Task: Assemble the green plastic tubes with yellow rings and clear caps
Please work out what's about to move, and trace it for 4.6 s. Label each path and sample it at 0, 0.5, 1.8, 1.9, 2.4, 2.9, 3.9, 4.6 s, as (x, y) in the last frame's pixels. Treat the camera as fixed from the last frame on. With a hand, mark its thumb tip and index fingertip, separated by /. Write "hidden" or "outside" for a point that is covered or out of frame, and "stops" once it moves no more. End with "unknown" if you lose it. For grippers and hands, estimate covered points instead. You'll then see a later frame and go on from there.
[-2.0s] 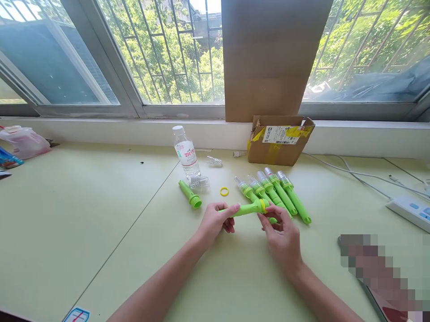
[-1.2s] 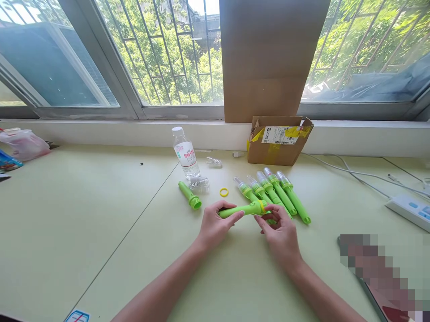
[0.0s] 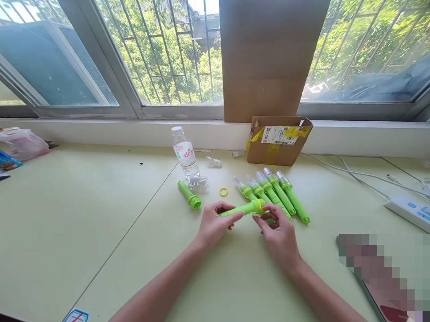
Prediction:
left hand: (245, 213)/(239, 213) (249, 219)/(239, 216) (245, 215)/(238, 212) (244, 214)/(238, 212) (248, 222)/(238, 212) (243, 212)/(237, 214) (243, 212)/(236, 212) (245, 215)/(238, 215)

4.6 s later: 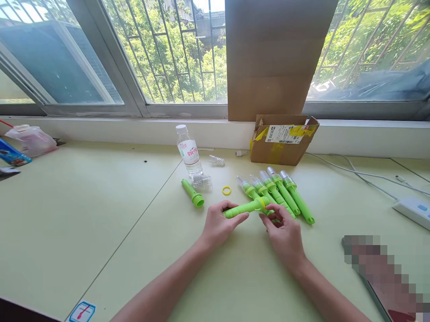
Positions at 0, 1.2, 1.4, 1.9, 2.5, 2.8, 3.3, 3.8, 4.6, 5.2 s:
green plastic tube: (246, 208) (247, 211) (247, 211) (245, 210) (245, 211) (245, 210) (245, 210) (246, 208) (251, 211) (252, 219)
yellow ring: (262, 204) (262, 207) (263, 206) (260, 208) (261, 210) (260, 209) (259, 208) (259, 206) (260, 205) (261, 218)
left hand: (249, 214)/(241, 214) (247, 211)/(241, 217) (252, 221)/(241, 211) (245, 208)/(236, 210) (247, 212)/(237, 210) (246, 209)/(236, 210) (242, 204)/(234, 212) (240, 201)/(233, 212) (249, 222)/(242, 225) (244, 223)/(242, 224)
right hand: (261, 213)/(264, 210) (261, 214)/(264, 212) (262, 213)/(265, 214) (259, 215)/(262, 214) (257, 216)/(262, 212) (258, 216)/(261, 213) (258, 216)/(259, 220) (259, 216)/(261, 208) (262, 217)/(266, 198) (267, 217)/(264, 231)

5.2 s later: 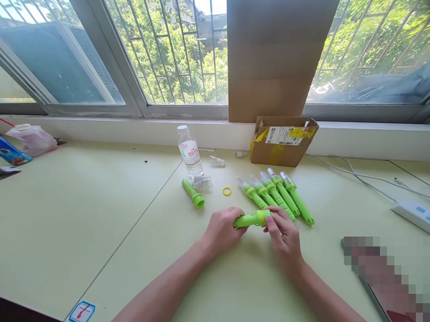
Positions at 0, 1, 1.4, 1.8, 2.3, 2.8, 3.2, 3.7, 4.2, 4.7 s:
green plastic tube: (252, 219) (253, 221) (255, 227) (254, 234) (253, 233) (253, 235) (254, 234) (254, 237) (270, 232) (264, 227)
yellow ring: (261, 218) (262, 221) (268, 219) (268, 221) (267, 220) (266, 219) (266, 218) (265, 219) (269, 226) (259, 220)
white LED light insert: (200, 180) (200, 180) (200, 180) hidden hidden hidden hidden (234, 188) (259, 200) (249, 202)
left hand: (244, 224)/(243, 224) (251, 226)/(244, 216) (244, 217)/(244, 227) (213, 182)/(211, 182) (212, 177)/(208, 179) unknown
right hand: (267, 217)/(265, 232) (255, 225)/(261, 234) (262, 220)/(268, 222) (264, 217)/(267, 225) (262, 216)/(267, 225) (262, 215)/(266, 224) (262, 215)/(266, 223) (256, 222)/(266, 205) (261, 226)/(272, 204) (255, 227)/(259, 208)

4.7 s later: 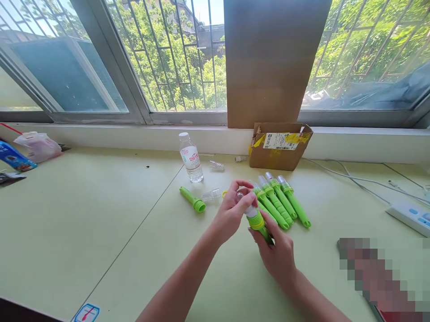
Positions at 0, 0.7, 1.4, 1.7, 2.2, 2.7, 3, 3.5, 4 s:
green plastic tube: (262, 230) (256, 227) (259, 240) (261, 241) (261, 239) (260, 232) (264, 230) (262, 231) (258, 221)
yellow ring: (257, 223) (251, 218) (252, 217) (255, 216) (256, 215) (259, 208) (265, 208) (262, 208) (255, 210)
white LED light insert: (247, 206) (244, 203) (246, 200) (252, 200) (252, 200) (259, 193) (264, 190) (261, 192) (250, 193)
clear plastic cap: (211, 196) (211, 196) (211, 196) (211, 196) (211, 196) (211, 196) (217, 195) (225, 197) (234, 177)
left hand: (255, 195)/(254, 192) (249, 198)/(246, 205) (250, 197)/(252, 198) (253, 200)/(252, 204) (253, 200)/(254, 204) (235, 195)/(238, 190) (211, 200)/(215, 191) (229, 199)/(227, 193) (236, 170)/(230, 176)
right hand: (254, 230)/(258, 211) (248, 227)/(250, 227) (253, 221)/(252, 231) (248, 224)/(254, 223) (249, 221)/(248, 222) (258, 219)/(256, 233) (264, 217)/(262, 232) (262, 216)/(261, 229) (253, 221)/(254, 233)

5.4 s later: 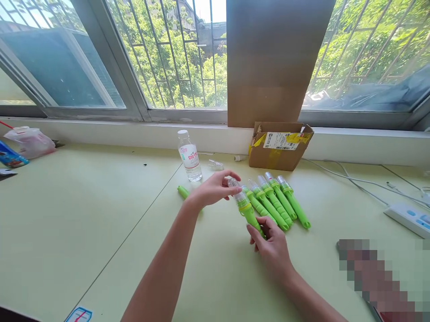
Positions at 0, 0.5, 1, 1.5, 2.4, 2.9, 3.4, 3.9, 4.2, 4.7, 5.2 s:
green plastic tube: (254, 223) (253, 219) (256, 221) (255, 231) (253, 231) (254, 231) (258, 227) (253, 225) (254, 227) (255, 227) (257, 232)
yellow ring: (247, 209) (246, 207) (249, 207) (246, 210) (250, 218) (252, 217) (250, 214) (249, 212) (252, 213) (251, 212) (255, 221)
clear plastic cap: (236, 190) (238, 188) (245, 188) (241, 190) (247, 196) (253, 196) (247, 190) (246, 194) (252, 196) (251, 195) (255, 187)
left hand: (244, 189)/(242, 183) (245, 187)/(243, 183) (250, 187)/(248, 179) (251, 177)/(243, 186) (264, 179)/(255, 190) (267, 178)/(254, 194) (263, 172)/(253, 195) (247, 169)/(250, 185) (256, 169)/(249, 193) (253, 168)/(255, 187) (274, 177)/(254, 198)
right hand: (249, 225)/(250, 223) (252, 221)/(249, 227) (254, 220)/(251, 219) (253, 220)/(243, 225) (242, 231)/(252, 244) (240, 234)/(252, 243) (245, 227)/(254, 238) (242, 229)/(252, 238) (243, 229)/(253, 239) (244, 228)/(253, 239) (244, 233)/(255, 245)

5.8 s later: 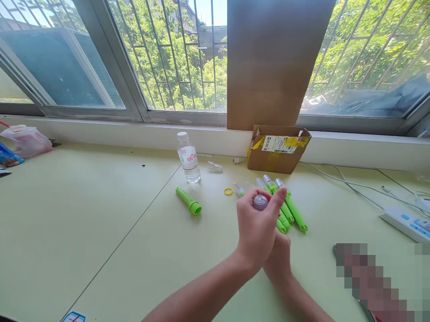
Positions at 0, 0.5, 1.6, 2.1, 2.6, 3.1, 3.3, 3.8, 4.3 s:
green plastic tube: (255, 240) (256, 244) (254, 219) (251, 218) (249, 214) (247, 212) stops
yellow ring: (255, 229) (257, 233) (244, 205) (242, 206) (240, 202) (239, 200) (238, 200) stops
clear plastic cap: (260, 203) (256, 199) (237, 193) (235, 196) (232, 192) (232, 190) (232, 191) stops
yellow ring: (228, 191) (228, 191) hidden hidden (231, 194) (226, 188) (224, 186) (219, 180) hidden
left hand: (283, 189)/(271, 205) (281, 197)/(260, 208) (225, 205)/(231, 200) (228, 199)/(233, 195) (231, 202)/(235, 202) (227, 203)/(234, 199) (223, 199)/(228, 190) (216, 179)/(217, 178) (214, 172)/(217, 169)
right hand: (253, 233)/(262, 244) (237, 242)/(248, 258) (256, 225)/(254, 213) (255, 227)/(249, 217) (251, 229)/(244, 221) (249, 231)/(240, 220) (249, 231)/(241, 220) (248, 230)/(239, 219) (247, 229)/(238, 217)

